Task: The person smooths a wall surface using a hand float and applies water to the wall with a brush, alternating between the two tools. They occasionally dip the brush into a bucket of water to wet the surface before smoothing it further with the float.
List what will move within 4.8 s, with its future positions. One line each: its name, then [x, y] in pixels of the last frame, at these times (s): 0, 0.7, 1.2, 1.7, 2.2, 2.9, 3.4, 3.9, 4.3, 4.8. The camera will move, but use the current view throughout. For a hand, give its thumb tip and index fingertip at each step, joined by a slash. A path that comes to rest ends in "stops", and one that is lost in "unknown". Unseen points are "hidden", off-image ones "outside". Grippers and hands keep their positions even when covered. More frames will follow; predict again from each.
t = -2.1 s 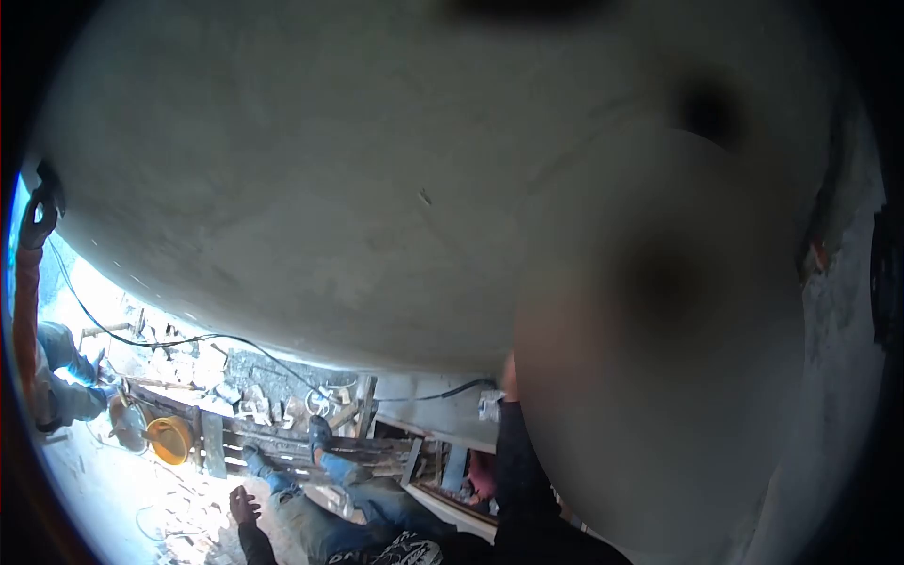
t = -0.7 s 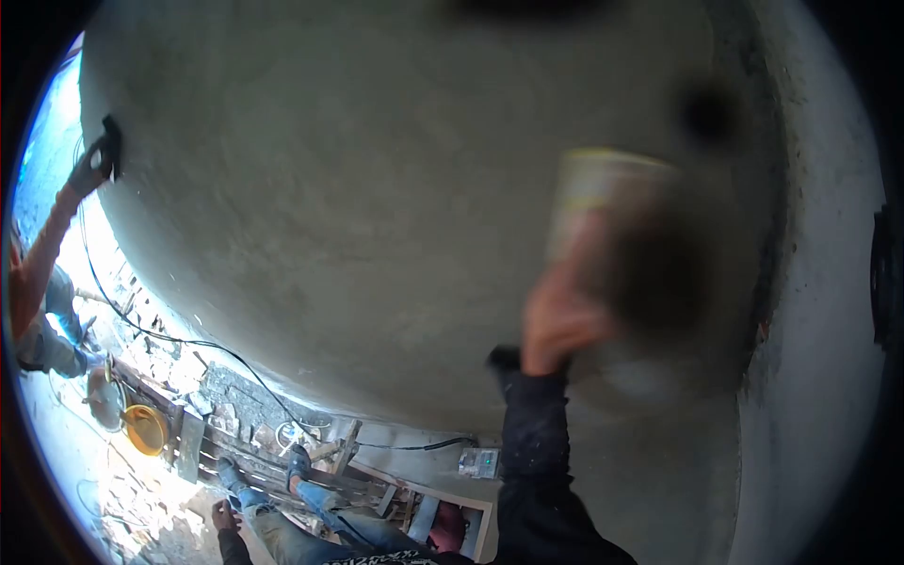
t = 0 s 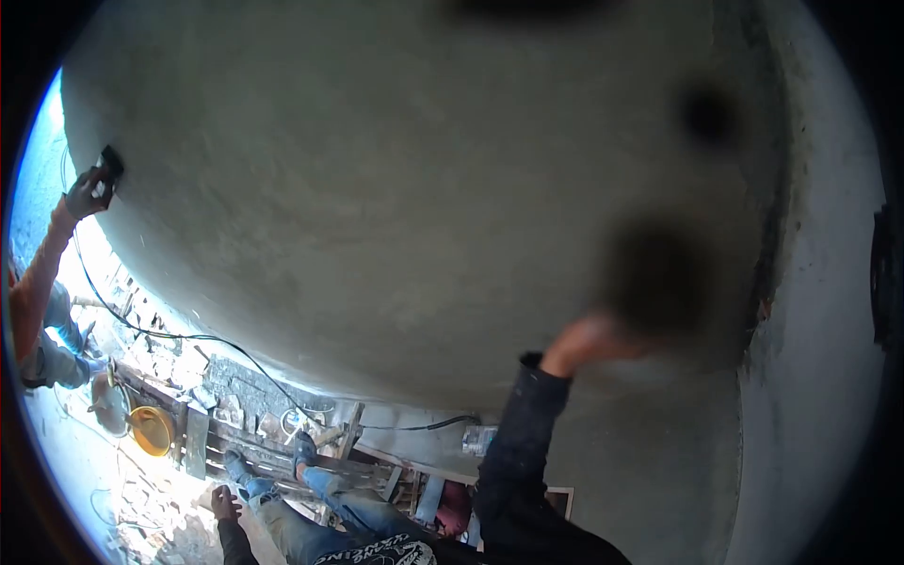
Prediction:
yellow-edged hand float: [603, 264] [597, 323] [577, 240] [499, 280] [577, 196] [574, 161] [729, 207] [548, 262] [555, 312] [609, 323]
left hand: [220, 481]/[221, 483] [226, 491]/[228, 494] [234, 488]/[235, 490] [212, 487]/[213, 489] [221, 489]/[222, 491] [220, 479]/[222, 482] [223, 492]/[225, 495] [225, 481]/[227, 485] [225, 503]/[226, 508] [230, 476]/[231, 478]
right hand: [610, 294]/[632, 298] [597, 321]/[622, 324] [523, 264]/[553, 267] [480, 276]/[531, 263] [512, 257]/[556, 236] [583, 181]/[636, 141] [682, 215]/[728, 205] [572, 283]/[601, 266] [574, 315]/[610, 313] [611, 307]/[640, 312]

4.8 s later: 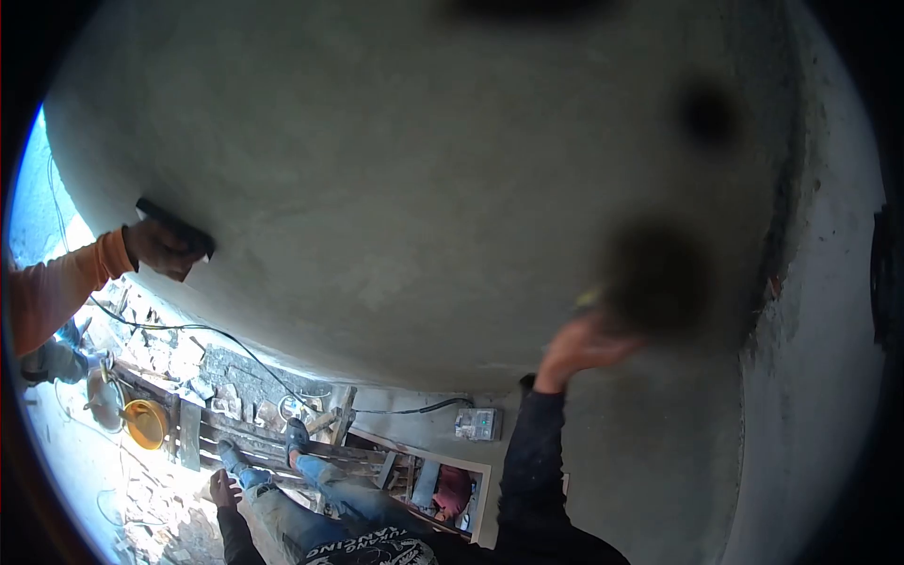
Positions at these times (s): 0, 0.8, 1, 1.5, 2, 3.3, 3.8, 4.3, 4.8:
yellow-edged hand float: [596, 299] [613, 216] [491, 255] [629, 226] [583, 294] [631, 299] [635, 305] [696, 254] [581, 307]
left hand: [219, 466]/[221, 468] [215, 482]/[217, 484] [217, 472]/[220, 474] [224, 478]/[227, 486] [210, 473]/[221, 484] [219, 478]/[228, 485] [228, 489]/[238, 496] [234, 477]/[242, 482] [235, 486]/[244, 492]
right hand: [599, 281]/[633, 287] [564, 242]/[608, 249] [491, 251]/[524, 244] [609, 245]/[646, 250] [595, 289]/[630, 286] [624, 306]/[649, 309] [621, 305]/[649, 300] [672, 273]/[706, 269] [588, 311]/[621, 305]

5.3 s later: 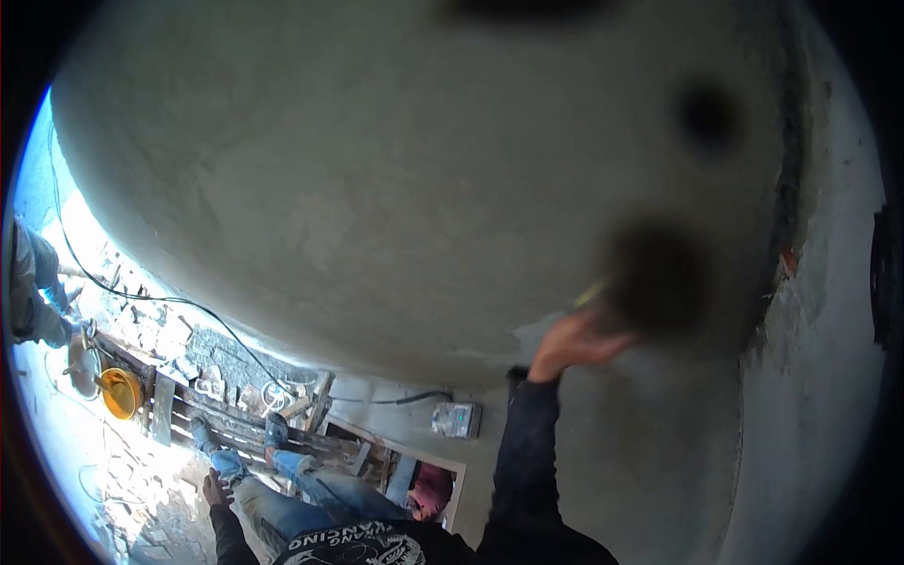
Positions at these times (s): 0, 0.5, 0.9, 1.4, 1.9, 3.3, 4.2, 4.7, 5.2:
yellow-edged hand float: [596, 294] [652, 205] [507, 244] [518, 275] [508, 130] [130, 398] [211, 358] [432, 128] [338, 184]
left hand: [207, 463]/[217, 469] [205, 461]/[213, 467] [210, 467]/[219, 473] [203, 465]/[213, 471] [253, 487]/[233, 485] [227, 481]/[211, 489] [210, 439]/[189, 439] [207, 445]/[187, 447] [215, 459]/[192, 459]
right hand: [586, 278]/[622, 276] [571, 246]/[621, 242] [485, 273]/[520, 260] [467, 265]/[514, 255] [437, 195]/[500, 180] [131, 393]/[130, 391] [210, 357]/[216, 363] [370, 219]/[402, 190] [360, 223]/[380, 200]

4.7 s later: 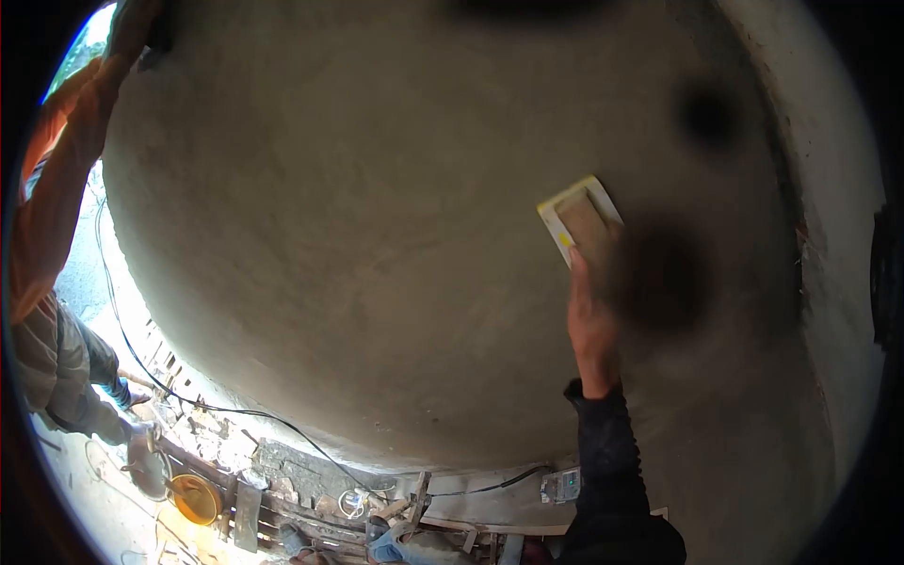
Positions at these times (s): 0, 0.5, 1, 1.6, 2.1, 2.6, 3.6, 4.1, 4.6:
yellow-edged hand float: [585, 226] [508, 279] [504, 328] [645, 243] [548, 326] [579, 239] [563, 300] [502, 244] hidden
left hand: [315, 549]/[288, 553] [325, 563]/[295, 564] outside outside outside outside [165, 152]/[182, 122] [175, 158]/[193, 135] outside
right hand: [546, 300]/[576, 273] [527, 307]/[553, 285] [513, 340]/[526, 316] [603, 281]/[645, 267] [563, 317]/[596, 304] [538, 311]/[570, 294] [530, 314]/[556, 293] [522, 278]/[553, 247] [487, 394]/[494, 375]

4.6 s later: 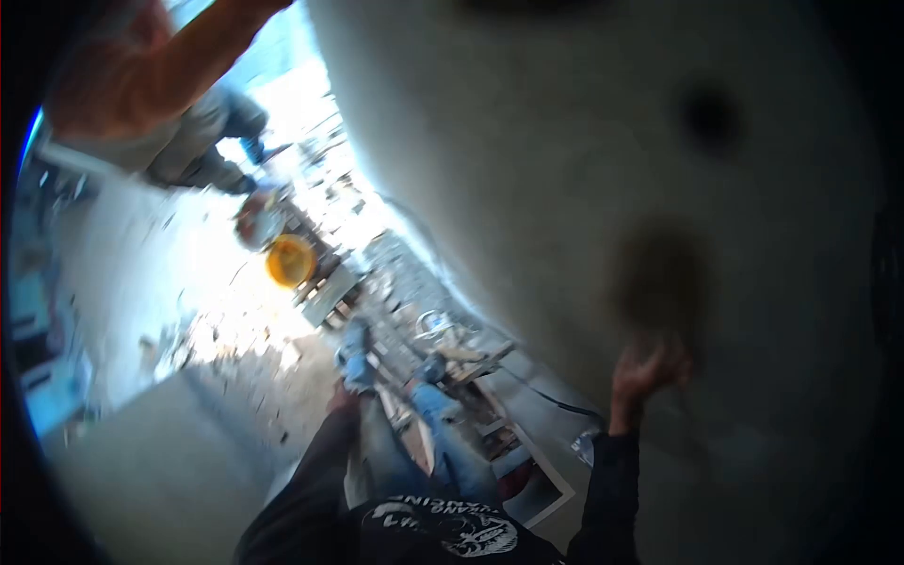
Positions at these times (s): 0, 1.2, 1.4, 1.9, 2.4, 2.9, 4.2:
yellow-edged hand float: hidden [416, 354] [451, 362] [544, 386] hidden hidden [859, 283]
paintbrush with red-tipped handle: hidden [277, 261] [290, 259] [519, 298] hidden [413, 327] [429, 320]
left hand: [358, 385]/[345, 371] [271, 255]/[272, 255] [285, 265]/[288, 255] [513, 295]/[511, 277] unknown
right hand: [632, 333]/[653, 323] [416, 351]/[419, 350] [451, 361]/[449, 356] [594, 357]/[583, 341] unknown

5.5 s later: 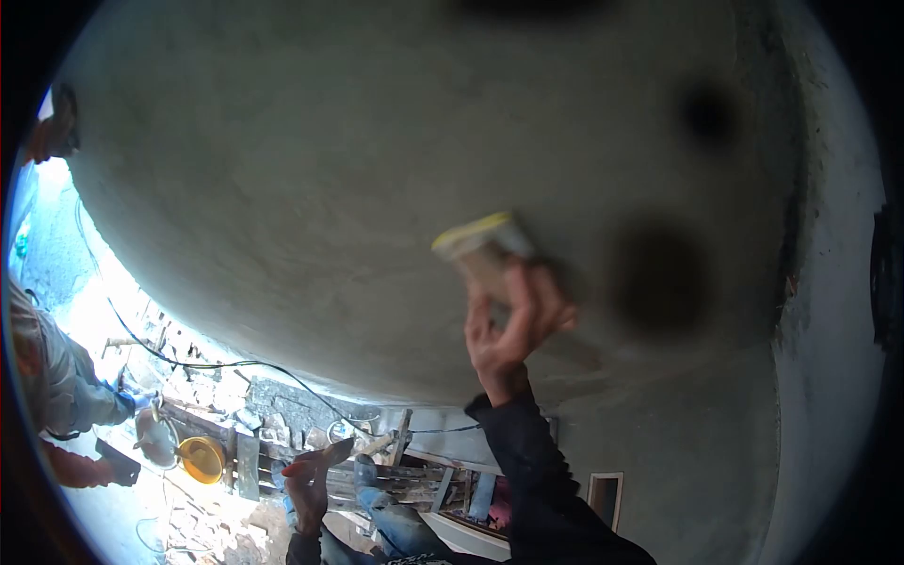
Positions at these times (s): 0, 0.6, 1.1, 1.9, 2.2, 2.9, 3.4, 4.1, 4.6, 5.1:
yellow-edged hand float: [489, 258] [595, 192] [377, 184] [351, 92] [334, 184] [345, 192] [352, 197] [262, 183] [265, 188] [325, 171]
paintbrush with red-tipped handle: [322, 458] [307, 459] [309, 459] [131, 274] [257, 439] [263, 453] [258, 459] [255, 435] [146, 291] [258, 436]
left hand: [323, 461]/[321, 459] [309, 459]/[309, 459] [310, 460]/[310, 458] [143, 281]/[127, 275] [255, 437]/[253, 433] [260, 455]/[259, 451] [260, 459]/[255, 454] [260, 434]/[254, 429] [151, 298]/[138, 290] [258, 437]/[251, 430]
right hand: [528, 289]/[559, 283] [495, 245]/[545, 232] [412, 199]/[446, 147] [357, 168]/[372, 127] [323, 235]/[335, 205] [265, 239]/[262, 207] [339, 234]/[352, 199] [282, 243]/[264, 207] [303, 205]/[303, 164] [319, 248]/[305, 215]

